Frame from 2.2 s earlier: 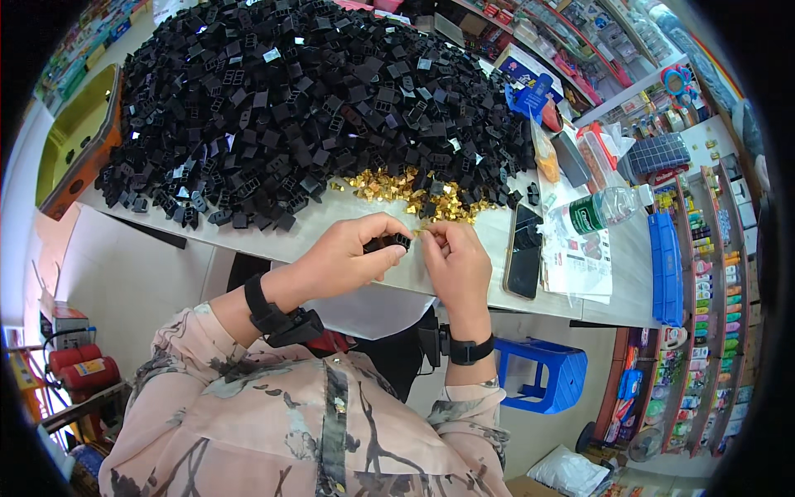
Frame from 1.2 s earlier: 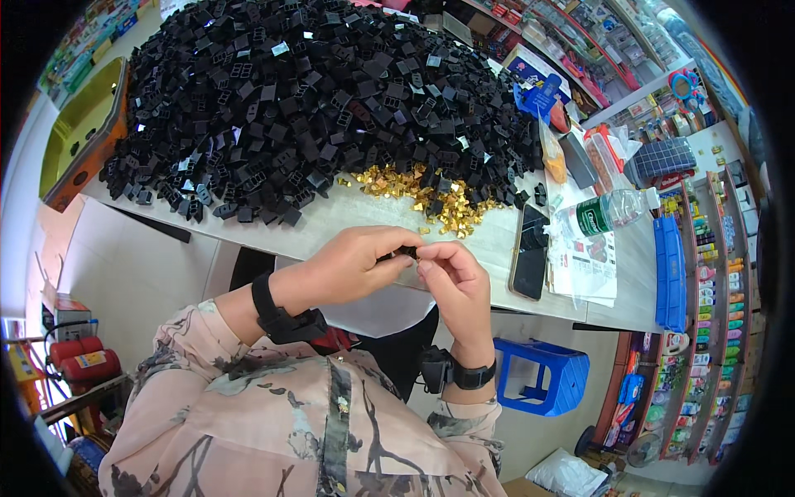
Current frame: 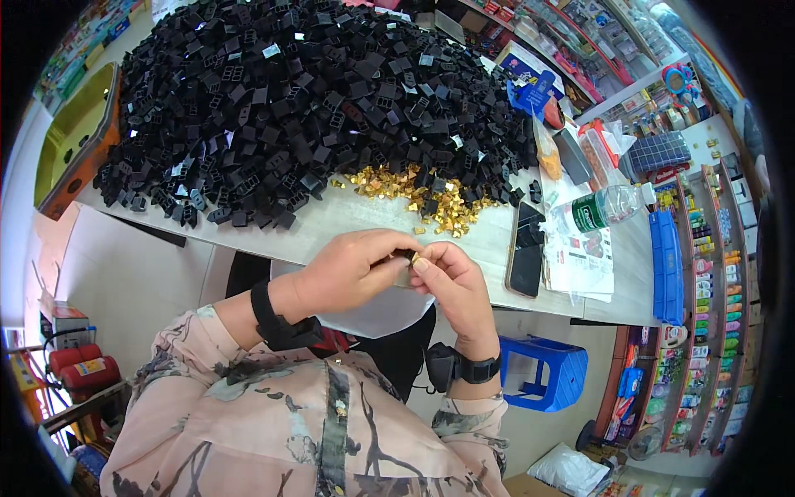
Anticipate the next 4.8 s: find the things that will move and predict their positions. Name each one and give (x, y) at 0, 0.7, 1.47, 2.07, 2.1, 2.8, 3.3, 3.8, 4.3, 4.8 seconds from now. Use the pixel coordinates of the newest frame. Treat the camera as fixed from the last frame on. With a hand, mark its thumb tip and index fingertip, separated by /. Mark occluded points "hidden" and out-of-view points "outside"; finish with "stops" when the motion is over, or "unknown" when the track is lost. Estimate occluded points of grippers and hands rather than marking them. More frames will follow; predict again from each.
black plastic connector housing: (402, 253) (397, 245) (401, 253) (374, 223) (370, 225) (382, 241) (375, 237) (376, 241) hidden hidden
black plastic connector housing: (429, 206) (429, 206) (429, 206) (429, 206) (429, 206) (403, 242) (402, 238) (404, 240) (405, 246) (402, 249)
left hand: (401, 266)/(416, 245) (402, 258)/(418, 231) (402, 265)/(415, 247) (399, 235)/(404, 232) (397, 232)/(402, 230) (404, 253)/(414, 237) (399, 249)/(410, 232) (401, 249)/(409, 236) (400, 258)/(412, 245) (403, 259)/(416, 244)
right hand: (419, 264)/(419, 263) (430, 250)/(428, 249) (420, 257)/(419, 259) (427, 226)/(434, 216) (429, 221)/(439, 209) (426, 255)/(427, 246) (439, 241)/(446, 232) (435, 237)/(439, 235) (426, 256)/(427, 243) (420, 258)/(419, 260)

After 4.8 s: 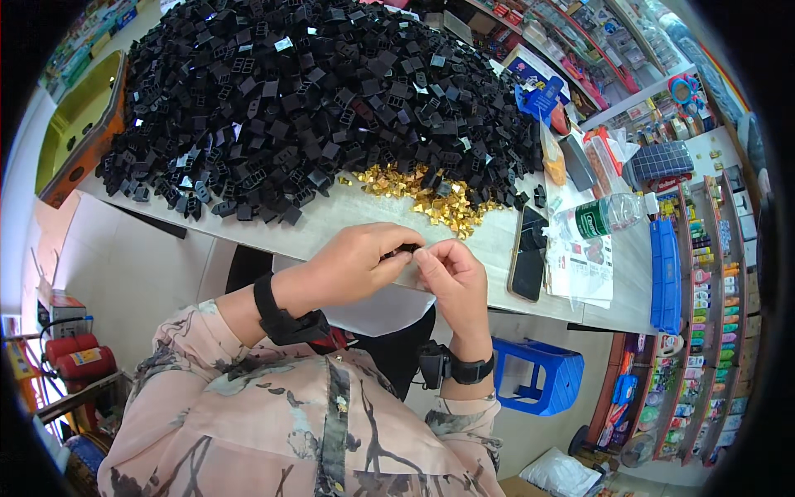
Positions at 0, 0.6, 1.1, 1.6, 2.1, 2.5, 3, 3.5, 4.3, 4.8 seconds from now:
black plastic connector housing: (406, 248) (403, 240) (402, 249) (407, 255) (400, 251) (396, 235) (378, 231) (382, 232) hidden hidden
black plastic connector housing: (443, 188) (443, 188) (443, 188) (443, 188) (443, 188) (442, 190) (411, 249) (404, 250) (404, 234) (407, 246)
left hand: (407, 258)/(420, 243) (407, 254)/(419, 236) (410, 262)/(422, 234) (405, 269)/(423, 248) (401, 260)/(420, 241) (403, 248)/(418, 232) (406, 240)/(409, 233) (407, 248)/(415, 241) (405, 250)/(412, 237) (403, 259)/(416, 245)
right hand: (423, 257)/(423, 259) (433, 229)/(440, 227) (436, 245)/(433, 243) (428, 254)/(427, 258) (418, 251)/(417, 255) (441, 204)/(451, 188) (417, 261)/(425, 235) (421, 259)/(426, 231) (440, 240)/(439, 237) (426, 253)/(426, 246)

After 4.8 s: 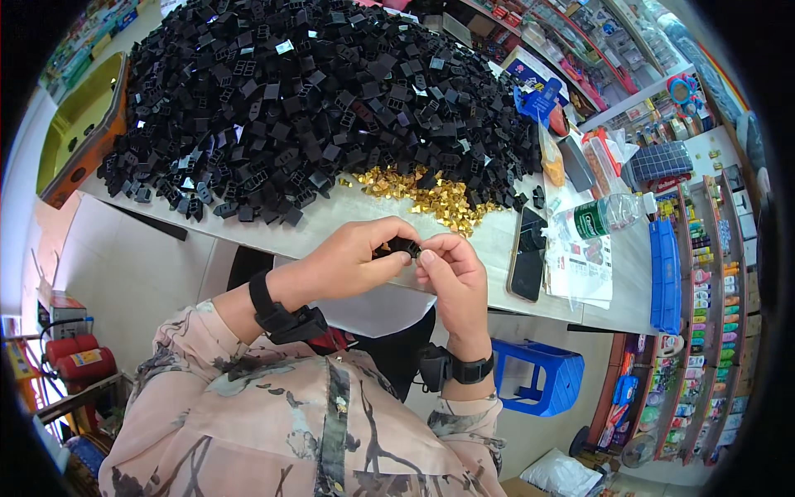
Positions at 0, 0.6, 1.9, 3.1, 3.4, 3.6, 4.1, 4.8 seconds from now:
left hand: (403, 260)/(415, 245) (399, 257)/(415, 241) (402, 258)/(412, 234) (398, 258)/(418, 236) (394, 261)/(415, 241) (397, 259)/(416, 240) (387, 319)/(404, 297) (415, 194)/(426, 185)
right hand: (425, 253)/(425, 246) (415, 250)/(414, 252) (422, 249)/(419, 236) (425, 248)/(426, 245) (421, 249)/(420, 248) (437, 249)/(434, 242) (453, 244)/(451, 234) (453, 246)/(453, 234)

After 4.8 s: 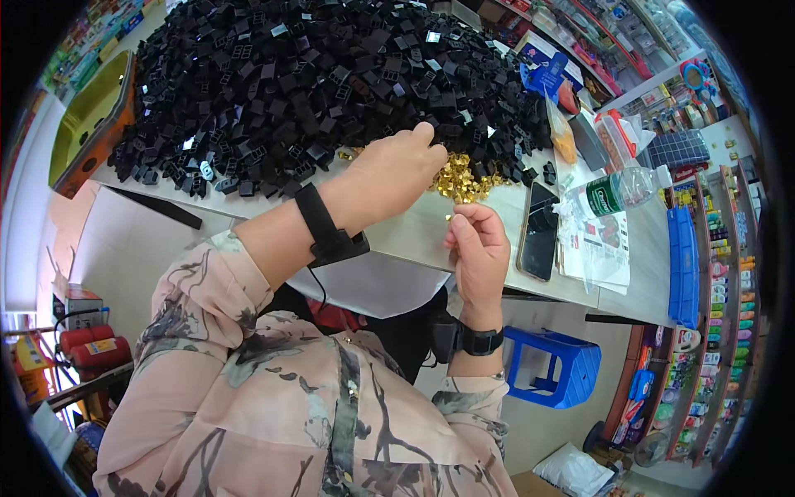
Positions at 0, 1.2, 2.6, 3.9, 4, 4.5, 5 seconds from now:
black plastic connector housing: hidden hidden hidden (475, 169) (475, 169) (476, 173) (451, 189)
small brass terminal clip: (450, 217) (421, 213) hidden hidden hidden hidden hidden
left hand: (417, 168)/(427, 159) (402, 228)/(417, 212) (400, 225)/(415, 201) (399, 229)/(416, 218) (399, 228)/(414, 217) (407, 190)/(413, 194) (423, 203)/(432, 202)
right hand: (456, 220)/(456, 207) (424, 217)/(427, 206) (468, 200)/(472, 198) (421, 221)/(419, 228) (417, 220)/(416, 226) (477, 184)/(487, 178) (430, 224)/(435, 212)

